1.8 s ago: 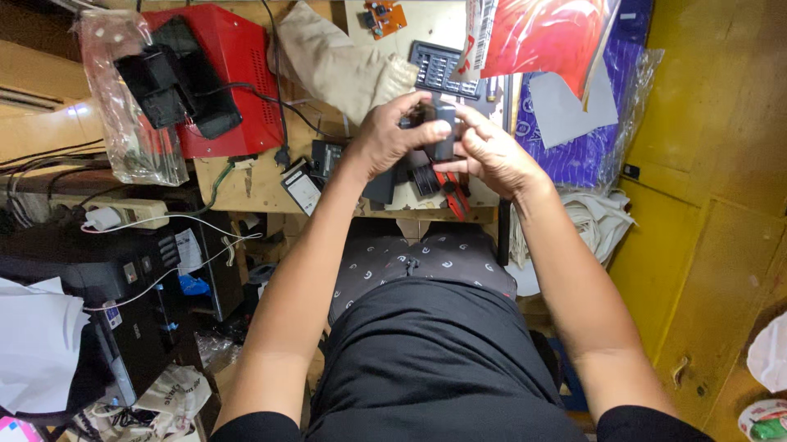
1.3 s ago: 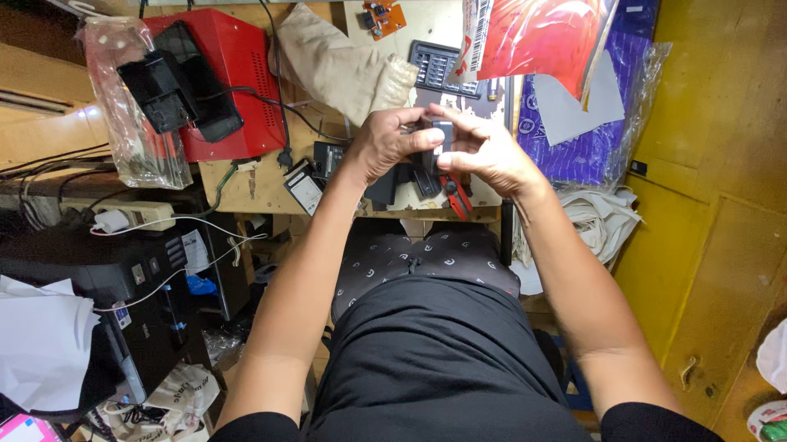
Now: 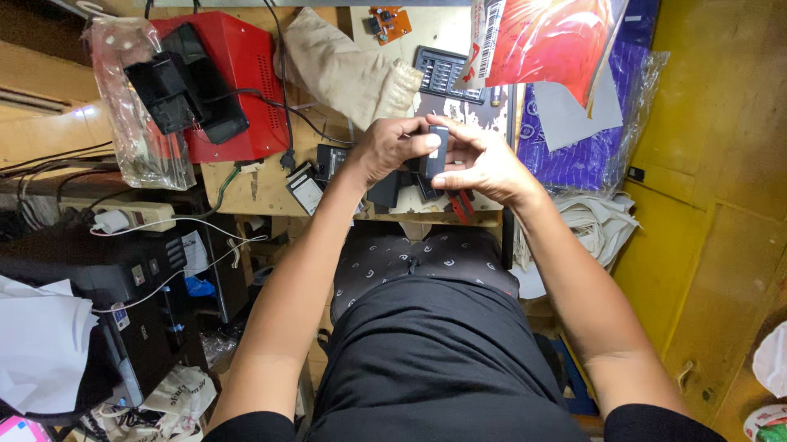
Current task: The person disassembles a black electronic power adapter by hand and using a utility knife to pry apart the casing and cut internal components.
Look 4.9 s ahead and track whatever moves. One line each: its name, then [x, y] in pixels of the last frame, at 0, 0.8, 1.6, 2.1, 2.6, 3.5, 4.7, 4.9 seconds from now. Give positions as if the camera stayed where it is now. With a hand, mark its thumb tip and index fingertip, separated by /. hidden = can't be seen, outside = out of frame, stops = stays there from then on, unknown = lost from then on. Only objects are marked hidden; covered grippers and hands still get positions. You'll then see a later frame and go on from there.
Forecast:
black Nikon battery charger: [434, 151] [437, 150] [441, 151] [440, 149] [449, 137] [427, 137] [449, 163] [449, 172]
left hand: [437, 141]/[436, 142] [436, 171]/[445, 146] [450, 199]/[442, 112] [449, 198]/[433, 89] [429, 179]/[418, 117] [423, 153]/[392, 101] [445, 183]/[435, 159] [445, 188]/[442, 164]
right hand: [437, 185]/[430, 118] [442, 193]/[426, 130] [455, 186]/[439, 119] [456, 169]/[443, 121] [488, 111]/[428, 126] [450, 171]/[448, 133] [453, 193]/[453, 180] [460, 202]/[454, 180]

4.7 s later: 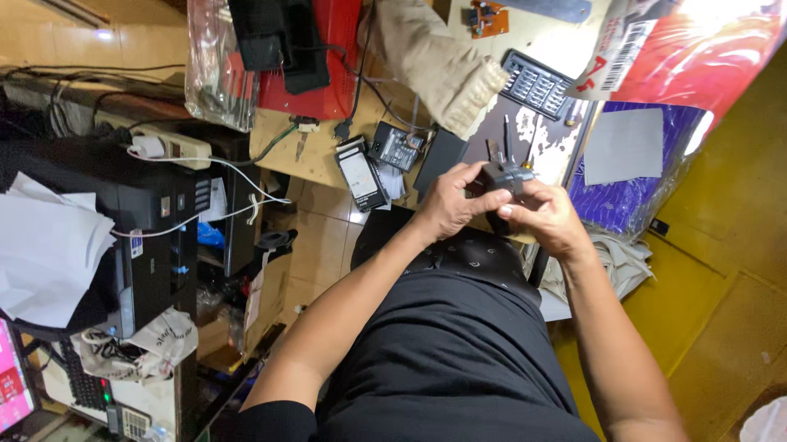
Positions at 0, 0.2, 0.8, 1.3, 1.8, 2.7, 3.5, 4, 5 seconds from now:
black Nikon battery charger: [507, 180] [506, 189] [507, 185] [510, 180] [514, 177] [513, 176] [506, 167] [514, 163] [511, 182]
left hand: [504, 200]/[494, 173] [506, 205]/[500, 179] [502, 205]/[499, 170] [477, 181]/[484, 152] [482, 181]/[490, 144] [481, 179]/[489, 144] [481, 177]/[480, 138] [511, 176]/[513, 153] [508, 206]/[508, 175]
right hand: [501, 210]/[502, 197] [508, 221]/[504, 198] [509, 220]/[504, 197] [541, 182]/[500, 166] [551, 177]/[500, 161] [551, 175]/[501, 160] [531, 172]/[506, 152] [503, 189]/[504, 162] [501, 216]/[499, 157]

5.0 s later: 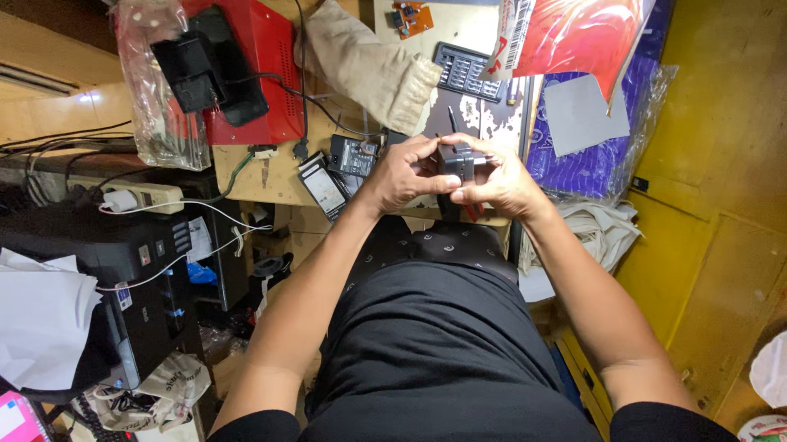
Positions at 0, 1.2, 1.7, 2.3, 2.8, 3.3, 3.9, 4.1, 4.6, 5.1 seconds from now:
black Nikon battery charger: [457, 165] [446, 164] [405, 166] [427, 152] [450, 157] [437, 157] [441, 160] [456, 169] [460, 165] [452, 157]
yellow-handled flat screwdriver: [480, 124] [480, 124] [478, 148] [488, 152] [499, 163] [472, 185] [470, 182] [480, 186] [489, 170] [492, 173]
left hand: [456, 188]/[454, 158] [445, 196]/[442, 128] [413, 160]/[406, 136] [448, 178]/[426, 120] [462, 185]/[454, 118] [458, 176]/[435, 132] [456, 170]/[441, 135] [467, 177]/[455, 141] [444, 187]/[453, 108] [447, 168]/[443, 131]
right hand: [454, 199]/[444, 143] [465, 177]/[465, 152] [464, 163]/[472, 156] [488, 161]/[473, 156] [476, 168]/[465, 152] [468, 188]/[462, 178] [469, 189]/[467, 172] [474, 188]/[465, 163] [469, 176]/[468, 189] [464, 185]/[465, 160]

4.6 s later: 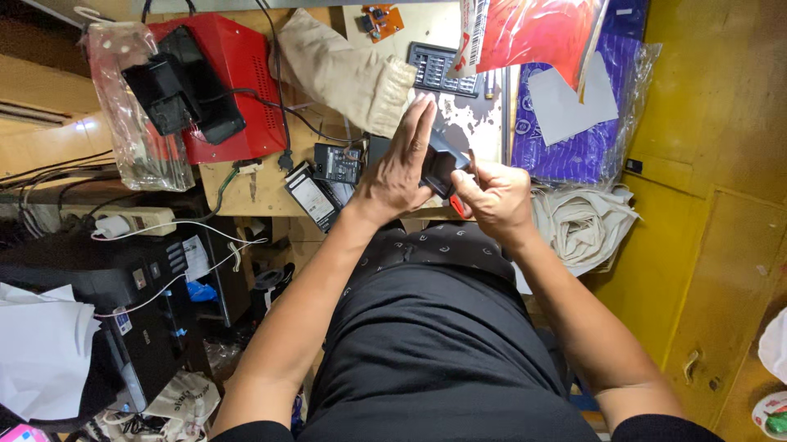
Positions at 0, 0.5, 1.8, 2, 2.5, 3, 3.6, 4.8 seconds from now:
black Nikon battery charger: [444, 163] [437, 155] [455, 181] [454, 198] [452, 198] [419, 180] [438, 177] [413, 157]
yellow-handled flat screwdriver: [473, 166] [478, 168] [482, 169] [472, 180] [472, 177] [473, 169] [457, 203] [443, 197]
left hand: [432, 186]/[430, 108] [432, 167]/[426, 130] [451, 214]/[449, 167] [448, 228]/[447, 193] [447, 230]/[450, 189] [416, 180]/[426, 169] [452, 206]/[427, 149] [402, 145]/[402, 138]
right hand: [454, 173]/[455, 186] [451, 182]/[451, 158] [460, 197]/[452, 161] [453, 217]/[447, 177] [447, 217]/[443, 183] [473, 166]/[461, 160] [463, 206]/[461, 208] [446, 210]/[440, 192]

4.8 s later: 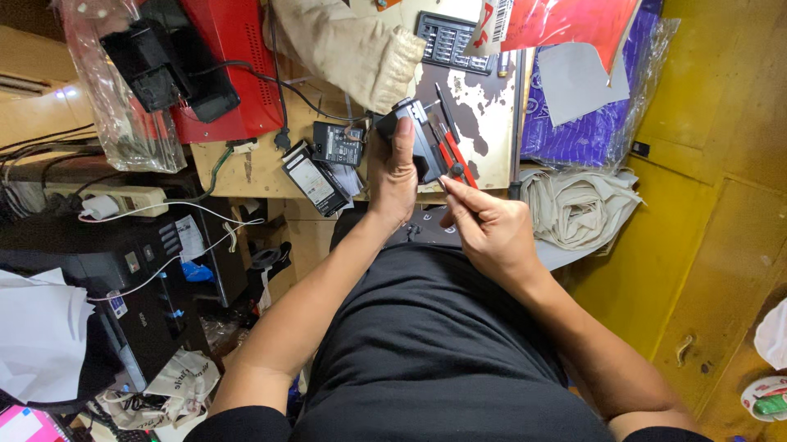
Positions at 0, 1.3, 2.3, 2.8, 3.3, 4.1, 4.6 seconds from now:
black Nikon battery charger: [414, 139] [416, 123] [429, 120] [425, 121] [428, 123] [426, 112] [430, 106]
yellow-handled flat screwdriver: [446, 183] [449, 169] [463, 136] [463, 144] [461, 148] [462, 141] [457, 137]
left hand: [403, 125]/[403, 117] [446, 115]/[401, 106] [420, 82]/[433, 93] [417, 87]/[433, 100] [420, 92]/[439, 104] [379, 77]/[430, 88] [389, 67]/[420, 78]
right hand: [449, 197]/[443, 177] [454, 171]/[441, 178] [464, 139]/[463, 135] [467, 148]/[461, 138] [466, 157]/[460, 150] [463, 148]/[461, 133] [461, 139]/[454, 131]

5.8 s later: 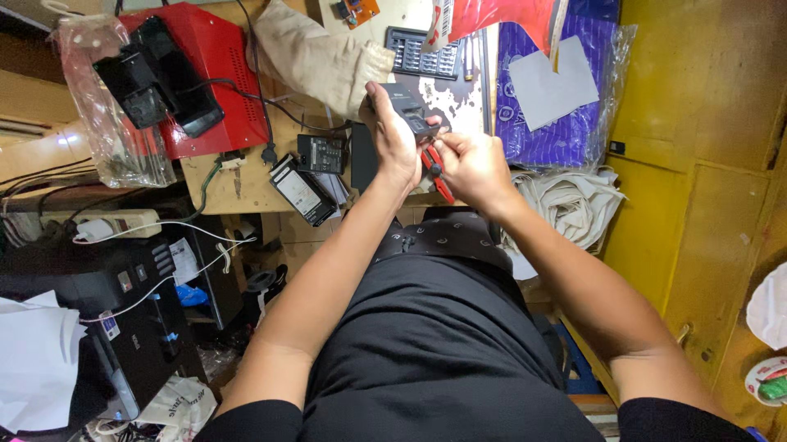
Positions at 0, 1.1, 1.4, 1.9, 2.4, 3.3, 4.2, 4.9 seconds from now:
yellow-handled flat screwdriver: [434, 139] [428, 140] [430, 143] [423, 144] stops
left hand: [366, 86]/[387, 89] [362, 91]/[385, 91] [365, 90]/[389, 92] [362, 92]/[388, 94] [363, 92]/[386, 92] [358, 101]/[402, 102] [356, 102]/[388, 103] [358, 106]/[375, 103]
right hand: [437, 142]/[432, 135] [433, 144]/[430, 144] [432, 149]/[421, 156] [425, 149]/[424, 148] [419, 156]/[411, 164] [431, 152]/[433, 152] [429, 152]/[426, 165] [425, 153]/[426, 156]

